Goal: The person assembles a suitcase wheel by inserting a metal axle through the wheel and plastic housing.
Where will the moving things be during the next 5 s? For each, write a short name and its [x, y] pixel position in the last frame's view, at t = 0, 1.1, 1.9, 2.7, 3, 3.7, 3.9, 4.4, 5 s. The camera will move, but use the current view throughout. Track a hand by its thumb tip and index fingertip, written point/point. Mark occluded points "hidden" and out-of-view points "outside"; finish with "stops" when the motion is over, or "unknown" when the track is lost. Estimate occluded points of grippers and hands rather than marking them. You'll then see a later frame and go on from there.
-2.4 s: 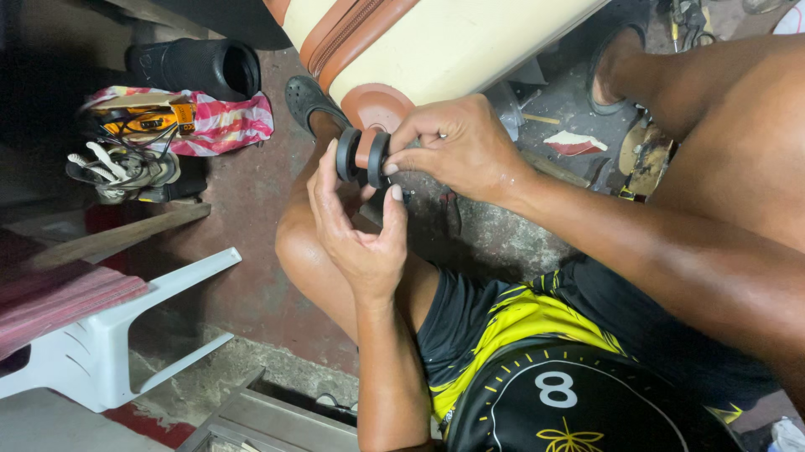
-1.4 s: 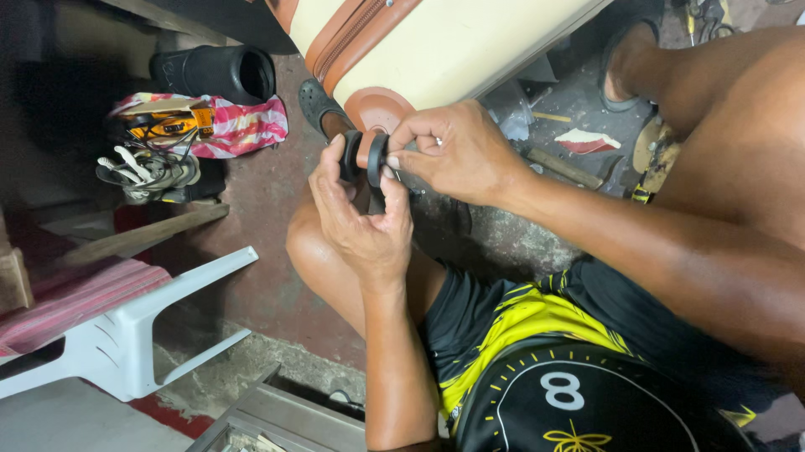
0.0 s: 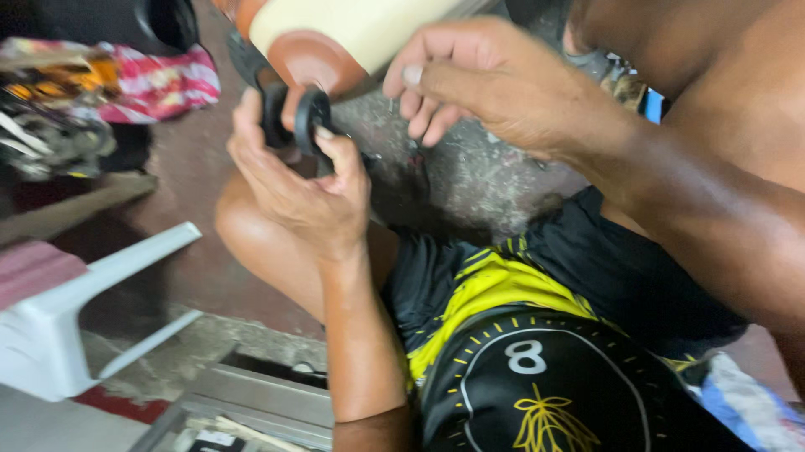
black twin caster wheel: [296, 117] [306, 83] [286, 95] [296, 105] [303, 103] stops
small metal axle screw: hidden hidden [396, 141] [332, 110] [333, 106] [337, 106] [338, 106] [334, 103] [335, 100]
left hand: [316, 134]/[239, 130] [320, 101]/[274, 67] [306, 106]/[250, 58] [318, 106]/[258, 71] [324, 108]/[267, 74] [324, 105]/[268, 67] stops
right hand: [411, 83]/[393, 96] [446, 181]/[441, 165] [405, 142]/[396, 135] [338, 105]/[333, 108] [338, 99]/[347, 104] [349, 106]/[359, 110] [349, 107]/[362, 111] [344, 108]/[345, 106] [343, 108]/[352, 102]

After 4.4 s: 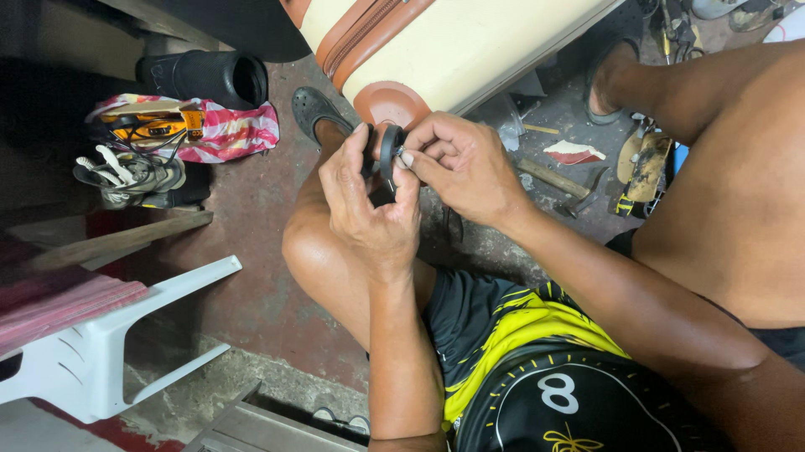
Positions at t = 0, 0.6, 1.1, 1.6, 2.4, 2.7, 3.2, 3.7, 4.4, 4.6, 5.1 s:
left hand: [395, 156]/[359, 129] [396, 155]/[362, 125] [397, 156]/[361, 125] [397, 157]/[363, 126] [397, 158]/[364, 127] [397, 158]/[366, 127] [397, 163]/[365, 124] [400, 169]/[359, 130] [398, 173]/[359, 136] stops

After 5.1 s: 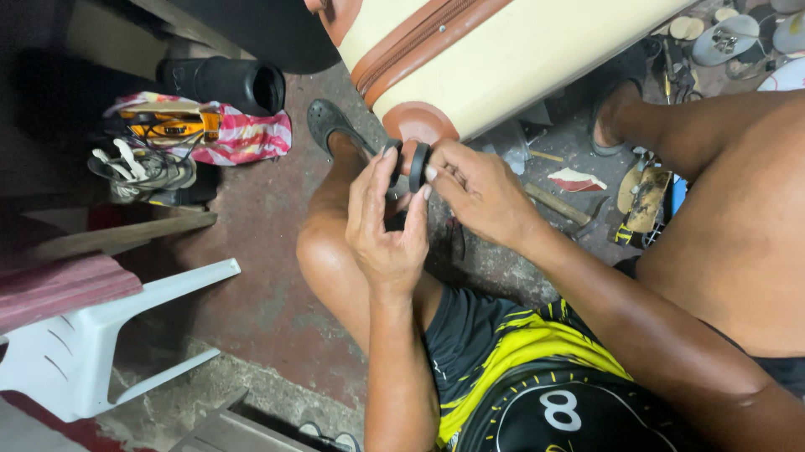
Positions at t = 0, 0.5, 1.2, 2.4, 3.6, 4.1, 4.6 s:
right hand: [430, 173]/[436, 175] [428, 177]/[434, 180] [427, 180]/[434, 172] [435, 185]/[442, 179] [425, 179]/[425, 170] stops

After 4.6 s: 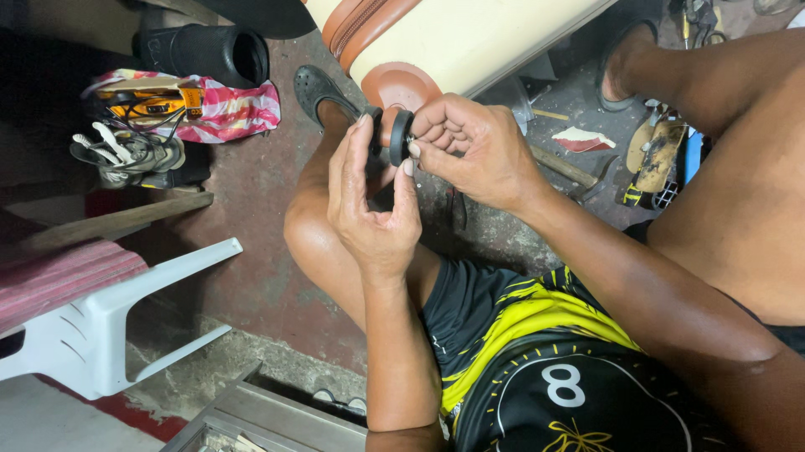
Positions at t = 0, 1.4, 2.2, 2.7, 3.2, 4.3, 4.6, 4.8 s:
black twin caster wheel: [387, 134] [390, 133] [393, 132] [391, 134] [398, 134] [400, 129] stops
small metal axle screw: [410, 138] hidden hidden [416, 135] [421, 135] [423, 133] [424, 132] [429, 113]
left hand: [402, 162]/[365, 119] [413, 158]/[370, 120] [415, 157]/[376, 120] [414, 158]/[374, 120] [415, 160]/[382, 131] [417, 160]/[381, 122] [421, 161]/[378, 129] [400, 173]/[341, 133]
right hand: [417, 152]/[414, 134] [420, 137]/[425, 137] [426, 145]/[431, 133] [427, 149]/[426, 128] [428, 148]/[435, 134] [424, 139]/[433, 129] [440, 109]/[437, 137] [474, 153]/[491, 148]

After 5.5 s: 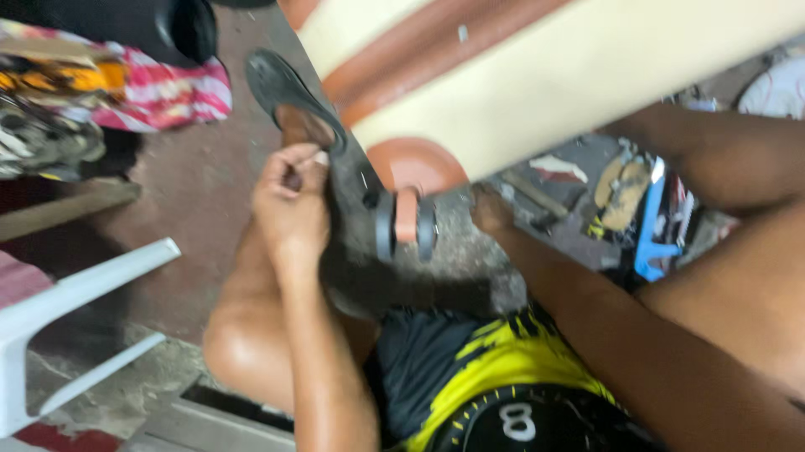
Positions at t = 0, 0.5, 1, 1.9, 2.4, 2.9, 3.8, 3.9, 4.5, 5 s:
black twin caster wheel: [406, 226] [406, 226] [406, 226] [406, 226] [406, 226] [406, 226] [406, 226] [406, 226] [375, 218] [369, 217]
silver hex key: hidden hidden hidden [304, 204] [324, 228] [325, 253] [337, 244] [336, 242] [345, 227] [341, 242]
silver hex key: hidden hidden hidden [463, 227] [443, 219] [466, 197] [459, 203] [455, 203] [414, 217] [408, 212]
left hand: [320, 156]/[314, 152] [326, 95]/[326, 107] [332, 53]/[334, 70] [296, 211]/[307, 200] [315, 241]/[318, 227] [311, 259]/[313, 246] [331, 250]/[336, 244] [331, 251]/[339, 245] [340, 234]/[348, 226] [338, 228]/[348, 228]
right hand: [468, 204]/[470, 180] [446, 176]/[446, 162] [449, 180]/[447, 170] [477, 241]/[476, 225] [458, 225]/[453, 203] [478, 202]/[477, 196] [463, 206]/[467, 196] [460, 208]/[464, 199] [426, 220]/[426, 212] [421, 216]/[424, 204]

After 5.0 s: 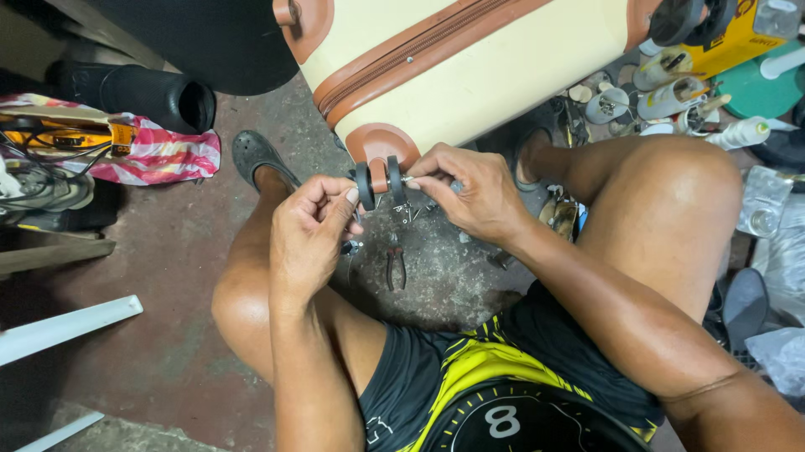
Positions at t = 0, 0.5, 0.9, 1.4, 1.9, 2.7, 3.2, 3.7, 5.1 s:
silver hex key: [409, 178] [414, 178] [421, 196] [420, 209] [429, 165] [408, 188] [412, 168] [423, 180] [416, 185]
right hand: [418, 182]/[421, 173] [416, 180]/[416, 183] [416, 178]/[416, 179] [424, 218]/[413, 178] [418, 177]/[430, 209] [421, 192]/[420, 182] [423, 174]/[429, 174] [421, 215]/[428, 174] [427, 189]/[422, 179]

